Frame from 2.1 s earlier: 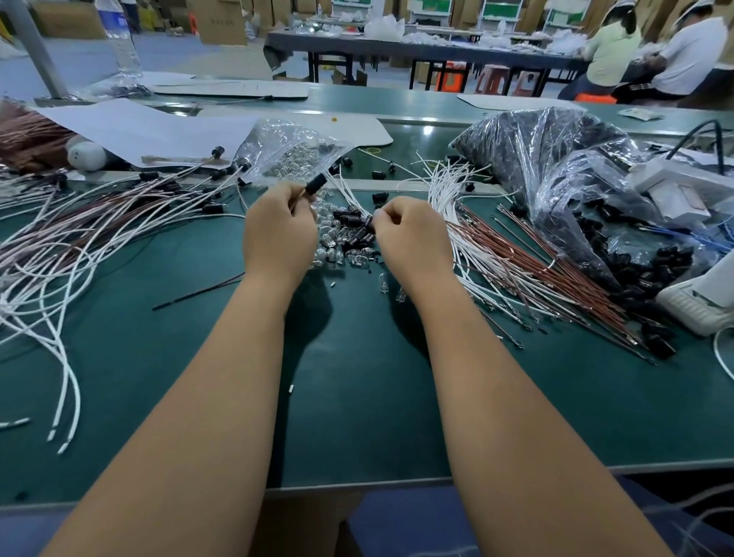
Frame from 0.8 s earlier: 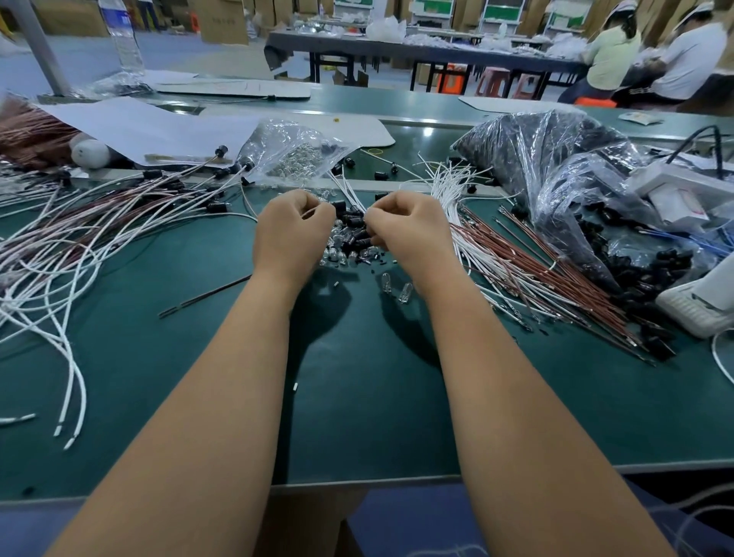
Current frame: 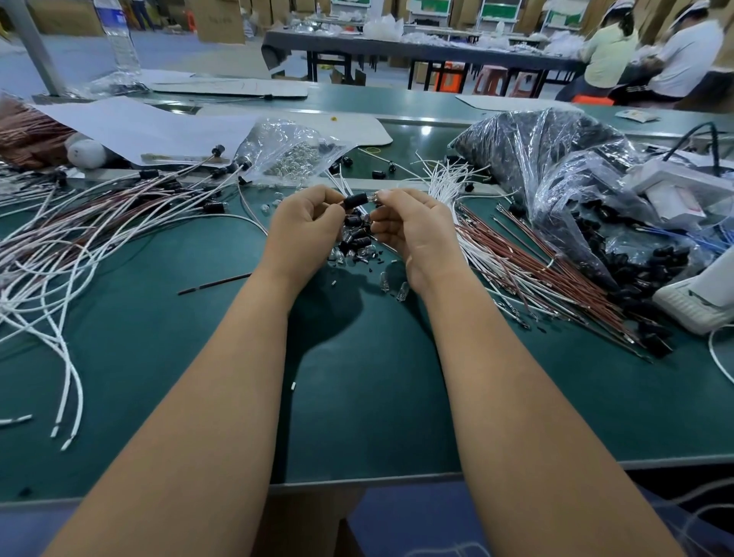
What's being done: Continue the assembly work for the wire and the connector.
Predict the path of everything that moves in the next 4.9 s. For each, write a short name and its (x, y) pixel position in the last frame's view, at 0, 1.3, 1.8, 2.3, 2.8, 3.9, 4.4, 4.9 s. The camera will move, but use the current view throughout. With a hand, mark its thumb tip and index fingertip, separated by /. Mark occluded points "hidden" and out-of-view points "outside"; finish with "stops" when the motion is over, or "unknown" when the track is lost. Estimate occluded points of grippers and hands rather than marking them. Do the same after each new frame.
black socket with brown and white wires: (353, 201) (361, 219) (361, 218) (365, 213) (347, 206) hidden hidden hidden
left hand: (334, 211)/(348, 212) (353, 224)/(357, 217) (354, 226)/(358, 215) (359, 219)/(365, 208) (338, 202)/(333, 228) (342, 228)/(350, 215) (335, 227)/(346, 209) (368, 246)/(381, 225)
right hand: (377, 199)/(378, 203) (377, 211)/(373, 217) (376, 207)/(373, 217) (372, 203)/(368, 211) (465, 185)/(466, 184) (365, 243)/(379, 232) (366, 217)/(367, 217) (413, 212)/(404, 201)

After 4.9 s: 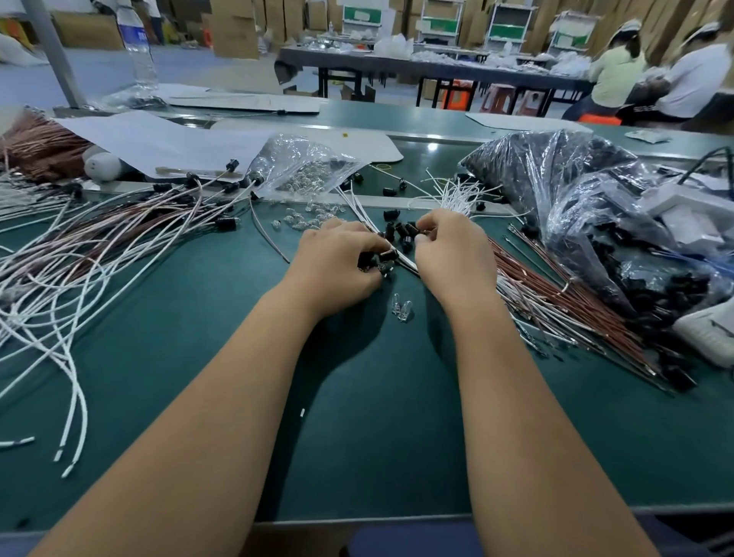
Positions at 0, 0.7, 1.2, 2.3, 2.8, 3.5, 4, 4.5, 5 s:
black connector housing: hidden hidden hidden hidden hidden (331, 209) (335, 209) (347, 212) (356, 221)
left hand: (379, 266)/(392, 244) (347, 228)/(365, 180) (328, 197)/(334, 201) (338, 211)/(334, 224) (375, 259)/(382, 251) (328, 217)/(323, 199) (333, 218)/(331, 205) (343, 222)/(343, 204) (351, 235)/(349, 217)
right hand: (425, 232)/(416, 221) (441, 236)/(425, 225) (509, 201)/(501, 183) (461, 225)/(447, 219) (393, 221)/(383, 225) (381, 218)/(373, 211) (395, 219)/(383, 212) (390, 220)/(378, 214) (378, 226)/(369, 223)

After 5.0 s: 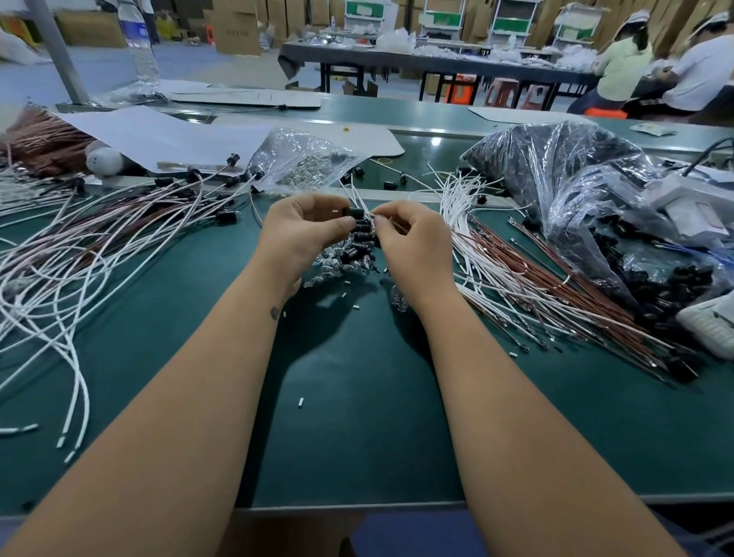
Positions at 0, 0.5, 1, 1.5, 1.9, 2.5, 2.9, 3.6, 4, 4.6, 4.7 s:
black connector housing: (354, 214) (360, 222) (377, 214) (382, 212) (380, 219) (359, 216) (360, 213) (366, 217) stops
white wire: (398, 225) (385, 232) (310, 231) (228, 229) (234, 249) (238, 252) (238, 253) (237, 262) (237, 263) (250, 254) (252, 253)
left hand: (350, 227)/(347, 209) (348, 221)/(358, 211) (322, 203)/(335, 185) (310, 210)/(321, 195) (315, 216)/(326, 210) (347, 213)/(350, 219) (346, 218)/(352, 215) (359, 219)/(360, 220) (365, 221)/(368, 219) (363, 228)/(371, 225) (366, 229)/(369, 229)
right hand: (377, 218)/(368, 215) (367, 228)/(359, 220) (385, 214)/(383, 207) (391, 214)/(389, 208) (389, 222)/(384, 216) (392, 217)/(386, 211) (394, 204)/(390, 203) (383, 206)/(381, 211) (370, 213)/(367, 216) (369, 218)/(372, 225) (372, 217)/(374, 224)

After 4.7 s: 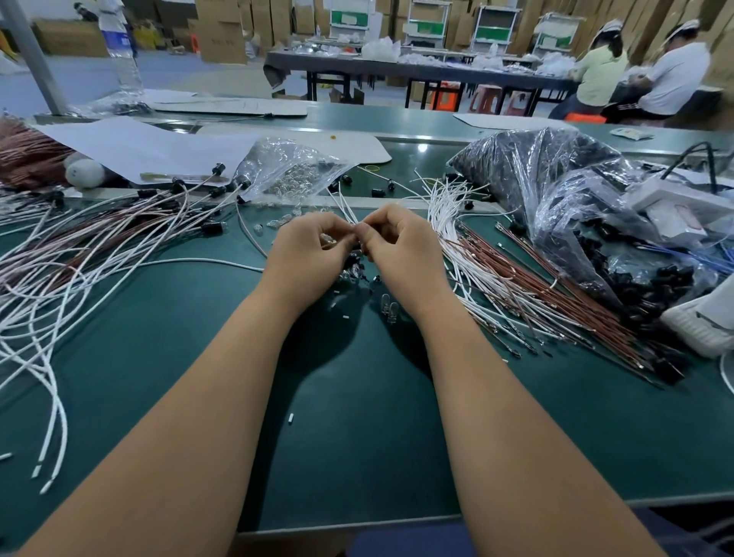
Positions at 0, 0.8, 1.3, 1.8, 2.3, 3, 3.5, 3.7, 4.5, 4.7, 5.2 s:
black connector housing: (355, 230) (360, 232) (354, 225) (353, 230) (353, 231) (357, 228) (398, 221) (375, 224) (349, 223) stops
white wire: (239, 264) (236, 265) (231, 263) (230, 258) (230, 258) (232, 257) (196, 253) (222, 244) (231, 250) (231, 251) (235, 255)
brown wire: hidden (456, 228) (439, 214) (389, 231) (477, 272) (325, 233) (315, 222) (326, 225) (242, 258) (242, 260) (241, 267)
left hand: (354, 237)/(357, 237) (347, 231)/(351, 236) (341, 224)/(346, 230) (341, 226)/(344, 231) (342, 226)/(343, 232) (344, 230)/(344, 226) (284, 220)/(281, 222) (323, 228)/(324, 211) (338, 231)/(343, 228) (339, 233)/(344, 232) (342, 234)/(346, 240)
right hand: (359, 225)/(361, 233) (485, 242)/(476, 235) (436, 206)/(428, 203) (378, 230)/(370, 227) (395, 233)/(371, 191) (378, 229)/(372, 230) (400, 220)/(399, 218) (375, 227)/(373, 225) (369, 222)/(368, 223) (373, 224)/(370, 225) (378, 221)/(376, 223)

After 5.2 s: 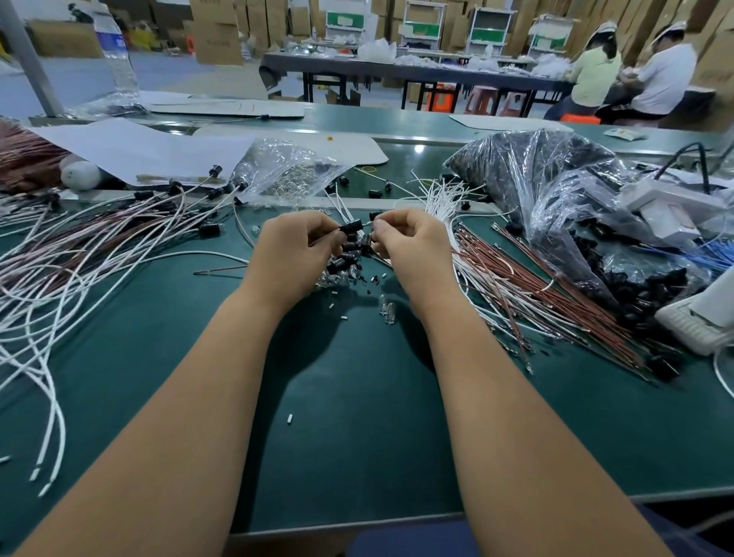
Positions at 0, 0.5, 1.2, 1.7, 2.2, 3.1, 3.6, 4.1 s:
black connector housing: (351, 227) (355, 230) (352, 222) (354, 224) (334, 227) (327, 216) (343, 227) (349, 232)
brown wire: (239, 269) (238, 274) (235, 282) (228, 283) (236, 255) (231, 263) (235, 265) (237, 265)
left hand: (340, 235)/(344, 241) (346, 239)/(347, 241) (342, 230)/(342, 240) (340, 238)/(353, 233) (335, 229)/(346, 221) (316, 230)/(331, 230) (331, 233)/(337, 242) (335, 233)/(342, 241)
right hand: (375, 222)/(373, 225) (374, 223)/(372, 226) (366, 230)/(357, 227) (358, 226)/(360, 219) (332, 243)/(332, 218) (328, 279)/(335, 273) (373, 223)/(373, 222) (368, 222)/(369, 224)

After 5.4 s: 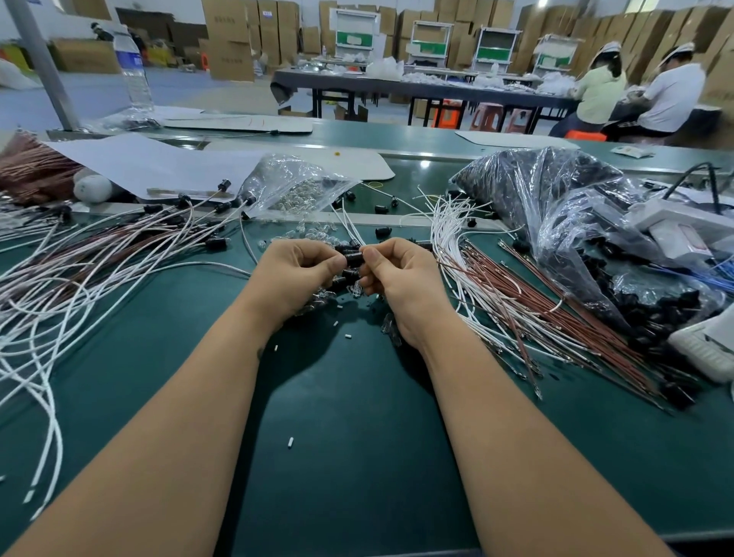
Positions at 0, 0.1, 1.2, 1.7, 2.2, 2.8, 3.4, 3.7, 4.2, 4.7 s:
white wire with black cap: hidden hidden hidden (231, 251) (256, 259) hidden hidden hidden hidden hidden
white wire: hidden hidden hidden hidden (393, 249) (396, 243) (532, 331) (538, 331) (546, 338) (541, 337)
black connector housing: hidden hidden hidden hidden hidden hidden hidden hidden (326, 261) (329, 245)
left hand: (344, 260)/(346, 267) (343, 262)/(347, 269) (205, 243)/(214, 197) (331, 260)/(350, 234) (236, 264)/(243, 246) (198, 251)/(197, 218) (320, 234)/(339, 226) (343, 248)/(356, 236) (341, 261)/(341, 263) (326, 252)/(335, 243)
right hand: (364, 251)/(363, 257) (363, 251)/(361, 260) (394, 243)/(395, 227) (404, 275)/(393, 272) (417, 261)/(408, 257) (406, 243)/(394, 235) (452, 233)/(450, 204) (371, 250)/(362, 252) (393, 255)/(388, 254) (384, 242)/(374, 241)

